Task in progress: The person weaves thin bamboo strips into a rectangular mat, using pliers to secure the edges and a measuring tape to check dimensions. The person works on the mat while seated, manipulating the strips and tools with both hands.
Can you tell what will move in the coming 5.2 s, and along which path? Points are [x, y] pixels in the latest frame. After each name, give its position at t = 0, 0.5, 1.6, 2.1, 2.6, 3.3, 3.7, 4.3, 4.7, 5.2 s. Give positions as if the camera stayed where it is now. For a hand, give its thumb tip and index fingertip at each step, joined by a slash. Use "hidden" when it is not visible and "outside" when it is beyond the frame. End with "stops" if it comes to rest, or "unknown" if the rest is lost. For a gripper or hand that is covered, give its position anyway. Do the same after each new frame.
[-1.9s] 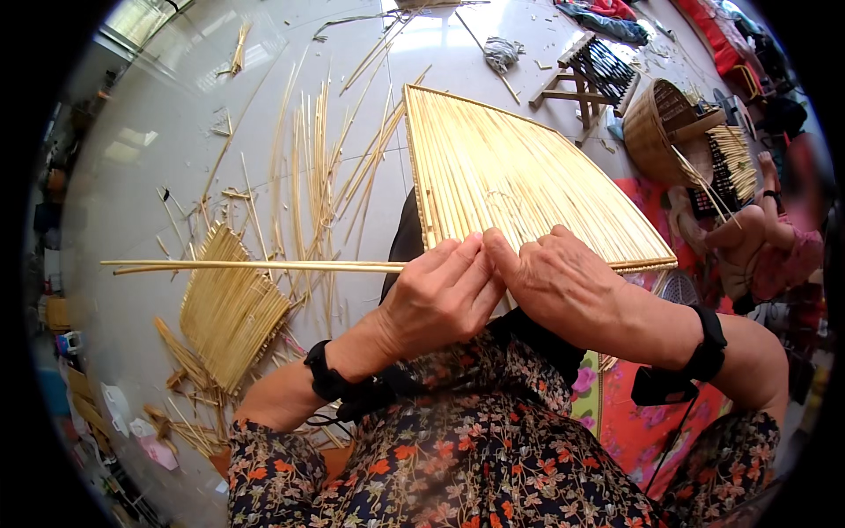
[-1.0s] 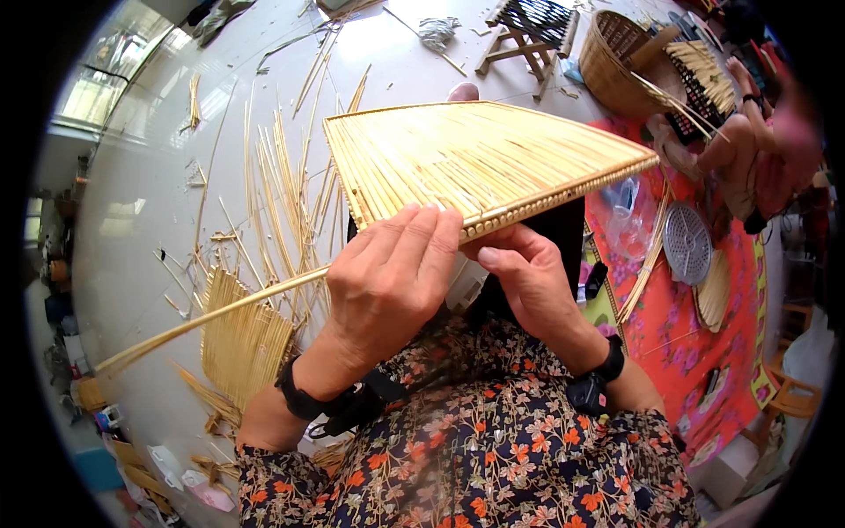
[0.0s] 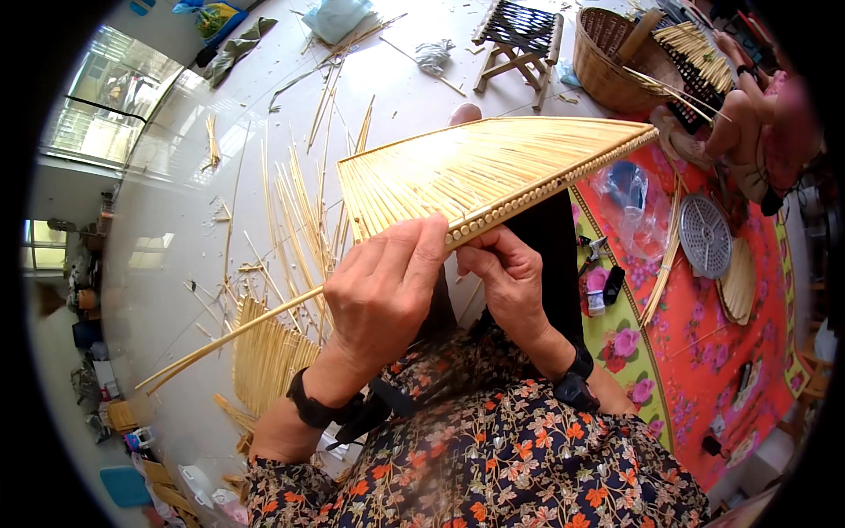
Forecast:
large woven bamboo mat with edge strips: [469, 169] [462, 173] [467, 137] [457, 168] [463, 177] [471, 176] [484, 169] [495, 123] [484, 111] [496, 112]
yellow-handled pliers: hidden hidden hidden hidden hidden hidden hidden [552, 287] [552, 287] [578, 272]
left hand: [425, 255]/[433, 219] [416, 254]/[422, 222] [379, 216]/[375, 179] [407, 247]/[414, 211] [415, 256]/[423, 223] [422, 250]/[429, 221] [427, 231]/[433, 196] [383, 181]/[386, 146] [383, 177]/[392, 135] [404, 184]/[405, 144]
right hand: [465, 253]/[458, 244] [450, 259]/[448, 256] [471, 232]/[463, 222] [446, 240]/[441, 228] [453, 253]/[447, 245] [455, 243]/[451, 242] [456, 245]/[453, 246] [587, 281]/[583, 280] [548, 298]/[554, 292] [571, 286]/[574, 286]

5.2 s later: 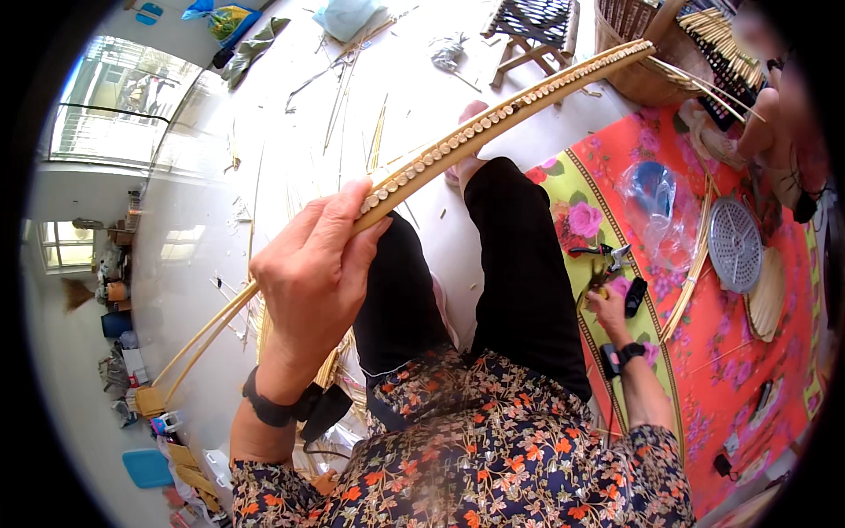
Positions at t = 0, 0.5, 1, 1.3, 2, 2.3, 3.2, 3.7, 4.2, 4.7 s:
large woven bamboo mat with edge strips: [469, 135] [452, 153] [427, 155] [423, 156] [418, 159] [406, 160] [389, 146] [390, 149] [410, 161] [357, 133]
yellow-handled pliers: [597, 280] [550, 348] [482, 289] [458, 281] [445, 264] [442, 272] [438, 266] [422, 263] [440, 275] [447, 309]
left hand: [372, 223]/[366, 183] [379, 233]/[366, 199] [363, 232]/[353, 199] [361, 232]/[350, 199] [358, 236]/[349, 202] [346, 239]/[333, 206] [343, 235]/[322, 203] [342, 236]/[324, 206] [355, 245]/[340, 211] [295, 212]/[277, 182]
right hand: [589, 294]/[593, 293] [551, 378]/[542, 351] [474, 323]/[471, 306] [454, 319]/[460, 303] [439, 305]/[445, 287] [441, 309]/[447, 289] [437, 300]/[442, 289] [427, 297]/[431, 274] [435, 309]/[444, 289] [442, 342]/[446, 316]

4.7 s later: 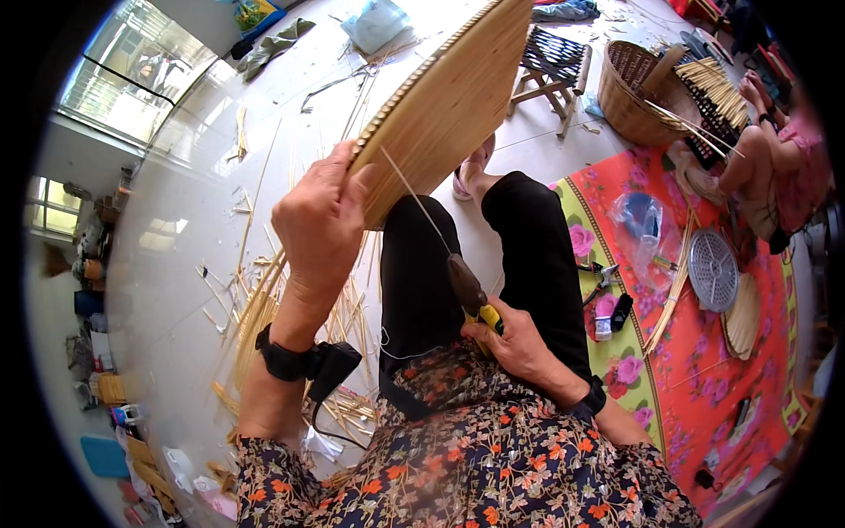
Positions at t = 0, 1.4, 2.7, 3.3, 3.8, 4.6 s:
large woven bamboo mat with edge strips: [442, 112] [477, 183] [481, 185] [477, 184] [474, 186] [435, 195]
yellow-handled pliers: [474, 298] hidden hidden [581, 276] hidden hidden
needle with white thread: [415, 198] hidden [525, 271] [545, 307] [550, 306] hidden
left hand: [363, 172]/[354, 139] [432, 265]/[448, 239] [438, 264]/[449, 238] [438, 263]/[451, 237] [437, 263]/[450, 241] [437, 364]/[431, 339]
right hand: [468, 329]/[470, 307] [567, 248]/[561, 233] [579, 266]/[574, 264] [610, 301]/[606, 311] [622, 300]/[620, 308] [465, 257]/[468, 249]

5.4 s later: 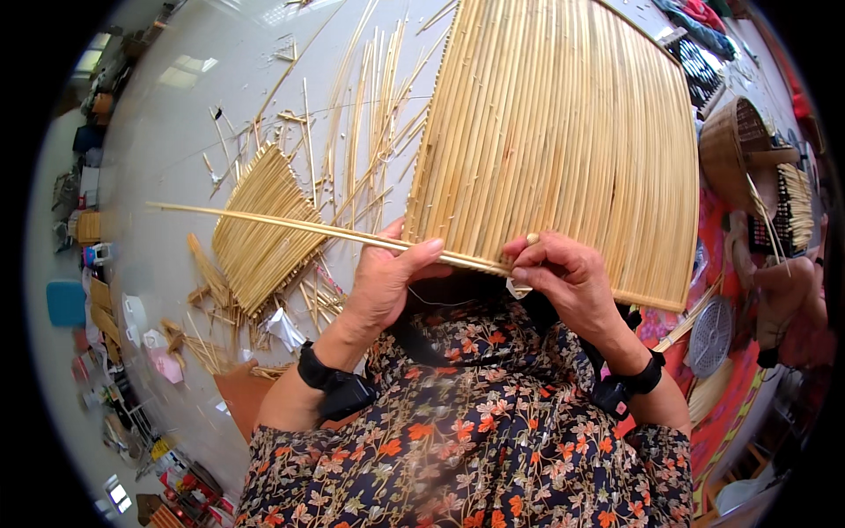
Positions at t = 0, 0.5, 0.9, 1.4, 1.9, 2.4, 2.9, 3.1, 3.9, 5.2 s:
large woven bamboo mat with edge strips: [561, 145] [558, 153] [563, 151] [559, 151] [558, 158] [563, 156] [559, 157] [556, 159] [511, 150] [455, 127]
needle with white thread: [518, 285] [475, 257] [443, 235] [396, 205] [388, 214] [392, 207] [514, 215] [530, 199] stops
left hand: [436, 241]/[437, 216] [385, 214]/[380, 184] [394, 215]/[386, 181] [399, 221]/[393, 189] [386, 222]/[390, 194] [380, 221]/[385, 198] [368, 228]/[369, 205] [355, 230]/[358, 218] [289, 240]/[317, 229] [256, 284]/[273, 263]
right hand: [521, 272]/[521, 271] [484, 288]/[482, 283] [501, 254]/[500, 240] [429, 238]/[411, 221] [435, 241]/[405, 224] [444, 232]/[425, 211] [579, 221]/[568, 203] [620, 232]/[621, 215] [578, 318]/[575, 314] [560, 300]/[559, 294]

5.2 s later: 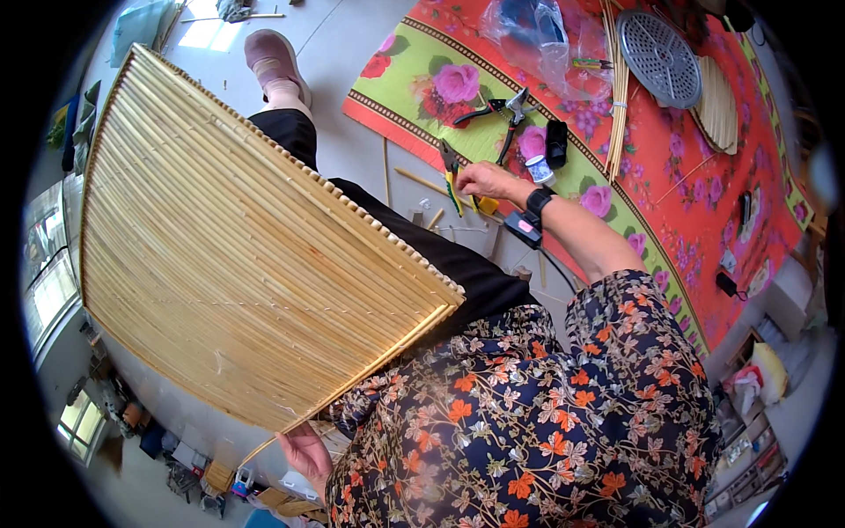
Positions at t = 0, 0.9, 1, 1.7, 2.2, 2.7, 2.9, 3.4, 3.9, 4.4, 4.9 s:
large woven bamboo mat with edge strips: [231, 251] [298, 165] [316, 164] [308, 157] [291, 185] stops
small yellow tape measure: [487, 205] [402, 88] [228, 329] [272, 412] [272, 436] [262, 413] [264, 417] [264, 414] [258, 414] [263, 413] [317, 422]
left hand: [275, 436]/[273, 415] [271, 373]/[269, 356] [271, 365]/[270, 348] [274, 382]/[277, 364] [307, 418]/[287, 394] [287, 404]/[259, 376] [277, 396]/[261, 370] [264, 395]/[266, 368] [272, 395]/[259, 398] [279, 391]/[270, 399] [351, 389]/[324, 383]
right hand: [465, 194]/[462, 188] [428, 73]/[401, 39] [249, 286]/[216, 250] [286, 386]/[270, 376] [284, 409]/[272, 399] [277, 391]/[247, 370] [281, 398]/[244, 381] [285, 388]/[260, 390] [271, 383]/[269, 374] [268, 377]/[271, 371] [219, 303]/[229, 299]

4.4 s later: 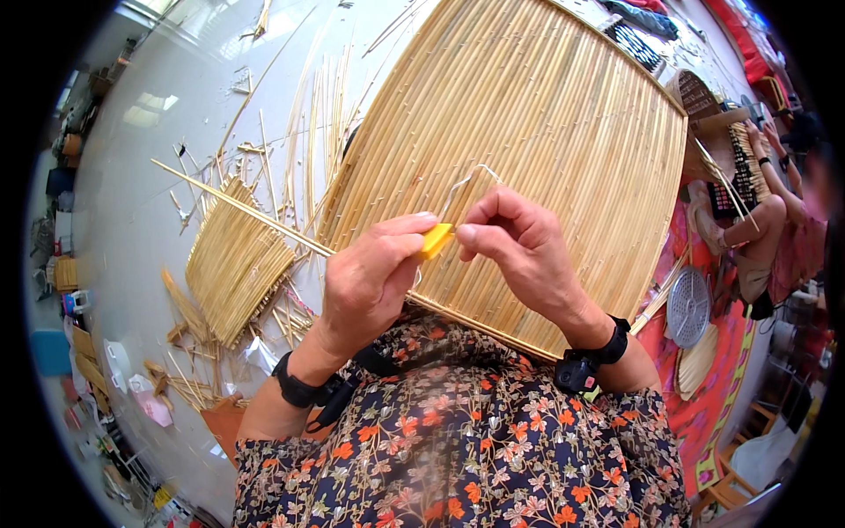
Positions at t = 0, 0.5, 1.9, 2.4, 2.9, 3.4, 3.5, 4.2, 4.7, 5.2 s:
large woven bamboo mat with edge strips: [515, 165] [515, 165] [515, 165] [515, 165] [515, 165] [515, 165] [515, 165] [515, 165] [530, 193] [528, 195]
small yellow tape measure: [437, 240] [499, 299] [534, 339] [516, 332] [484, 339] [464, 348] [462, 351] [465, 340] [450, 296] [455, 306]
left hand: [418, 252]/[420, 244] [490, 319]/[515, 283] [531, 367]/[562, 325] [521, 361]/[553, 316] [501, 360]/[542, 315] [474, 364]/[472, 339] [480, 364]/[473, 336] [470, 340]/[470, 348] [460, 301]/[455, 305] [453, 299]/[454, 302]
right hand: [468, 225]/[471, 226] [577, 154]/[563, 159] [661, 80]/[658, 80] [664, 94]/[656, 92] [669, 107]/[663, 106] [666, 104]/[660, 105] [667, 105]/[661, 104] [670, 100]/[664, 102] [692, 131]/[686, 128] [697, 141]/[685, 138]

